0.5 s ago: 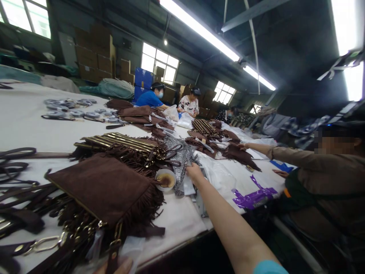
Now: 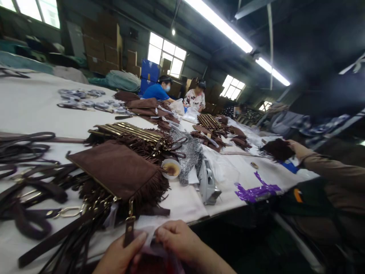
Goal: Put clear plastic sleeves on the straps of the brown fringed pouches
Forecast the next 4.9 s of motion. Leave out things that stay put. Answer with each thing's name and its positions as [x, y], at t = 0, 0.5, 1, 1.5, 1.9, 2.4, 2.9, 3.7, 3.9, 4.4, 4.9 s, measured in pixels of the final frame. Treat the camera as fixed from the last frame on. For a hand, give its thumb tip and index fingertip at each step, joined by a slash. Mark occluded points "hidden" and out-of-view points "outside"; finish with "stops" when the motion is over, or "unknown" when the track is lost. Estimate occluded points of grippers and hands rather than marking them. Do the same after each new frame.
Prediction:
brown fringed pouch with wrist strap: [118, 169] [120, 173] [118, 174] stops
clear plastic sleeve: [148, 232] [154, 236] [153, 243] [157, 264] [159, 273] [160, 273] [159, 273] outside outside [145, 255] [142, 263]
left hand: [148, 233]/[145, 250] [152, 243]/[148, 254] [146, 243]/[147, 248] [141, 248]/[141, 252] [141, 240]/[140, 242] [144, 237]/[144, 237] [141, 245]/[142, 244] [131, 215]/[138, 219] [137, 208]/[139, 210] [131, 221]/[134, 217] [129, 209]/[131, 209]
right hand: [160, 228]/[159, 240] [156, 228]/[156, 235] [158, 230]/[161, 238] [157, 259]/[156, 267] [159, 267]/[157, 273] [159, 268]/[157, 273] [156, 268]/outside [143, 263]/[146, 267] [148, 252]/[150, 261] [136, 218]/[135, 226] [138, 227]/[138, 234]

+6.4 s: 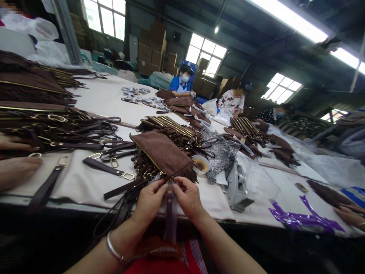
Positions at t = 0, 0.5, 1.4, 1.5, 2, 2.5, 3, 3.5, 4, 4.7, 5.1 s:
clear plastic sleeve: [171, 213] [174, 214] [170, 209] [170, 208] [165, 216] [164, 210] [156, 223] [154, 227] [171, 225] [169, 225] [166, 220]
left hand: [169, 185]/[169, 180] [171, 183]/[171, 187] [173, 182]/[174, 180] [174, 187]/[174, 184] [174, 206]/[174, 211] [171, 210]/[173, 212] [167, 197]/[168, 210] [170, 192]/[169, 200] [172, 191]/[174, 194] [167, 175]/[173, 185] [173, 220]/[173, 220]
right hand: [174, 185]/[173, 180] [176, 180]/[174, 186] [173, 187]/[171, 195] [172, 185]/[171, 193] [169, 186]/[168, 189] [169, 179]/[175, 181] [175, 165]/[175, 180] [176, 193]/[171, 197] [172, 222]/[168, 234] [166, 236]/[165, 249] [163, 236]/[154, 246]

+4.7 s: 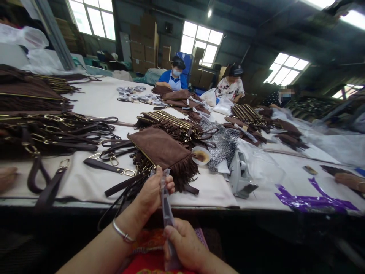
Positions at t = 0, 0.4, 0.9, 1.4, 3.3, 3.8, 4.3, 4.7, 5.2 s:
clear plastic sleeve: [168, 215] [165, 211] [159, 215] [145, 225] hidden [156, 194] [151, 196] [157, 193] [161, 195]
small piece of clear tape: hidden hidden hidden hidden [245, 195] [156, 194] [153, 193] [155, 194] [161, 196]
left hand: [162, 167]/[170, 177] [171, 210]/[173, 211] [159, 184]/[166, 192] [155, 187]/[155, 200] unknown
right hand: [165, 225]/[166, 238] [161, 225]/[154, 236] [155, 236]/[153, 253] [158, 189]/[158, 192] [245, 195]/[247, 202] [157, 190]/[158, 202] [157, 191]/[158, 198] [160, 194]/[157, 203] [166, 197]/[167, 191]

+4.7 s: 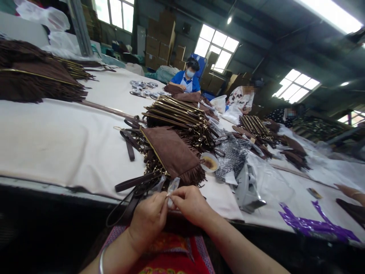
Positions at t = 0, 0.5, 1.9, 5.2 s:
clear plastic sleeve: [170, 196] [173, 199] [159, 228] hidden
left hand: [166, 201]/[170, 200] [172, 199]/[174, 203] [172, 203]/[173, 213] unknown
right hand: [174, 198]/[171, 207] [179, 201]/[180, 196] [174, 201]/[168, 199] unknown

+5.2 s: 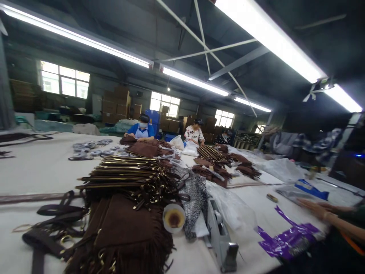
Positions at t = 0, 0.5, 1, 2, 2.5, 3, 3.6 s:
brown fringed pouch with wrist strap: [134, 227] [134, 227] [134, 227] [136, 226] [141, 233] [141, 246] [142, 246]

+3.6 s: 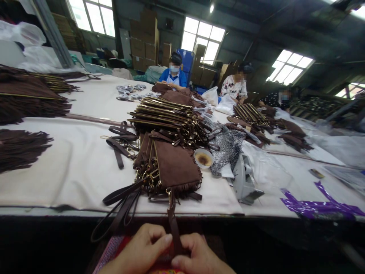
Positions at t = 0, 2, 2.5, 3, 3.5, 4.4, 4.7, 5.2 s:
clear plastic sleeve: hidden hidden hidden [199, 216] [186, 249] [187, 252] [188, 260] [191, 250]
right hand: [173, 262]/[169, 262] [205, 166]/[206, 162] [227, 167]/[224, 170] [198, 216]/[201, 223] [184, 246]/[185, 253] [184, 252]/[182, 251] [186, 245]/[185, 251] [181, 223]/[179, 232]

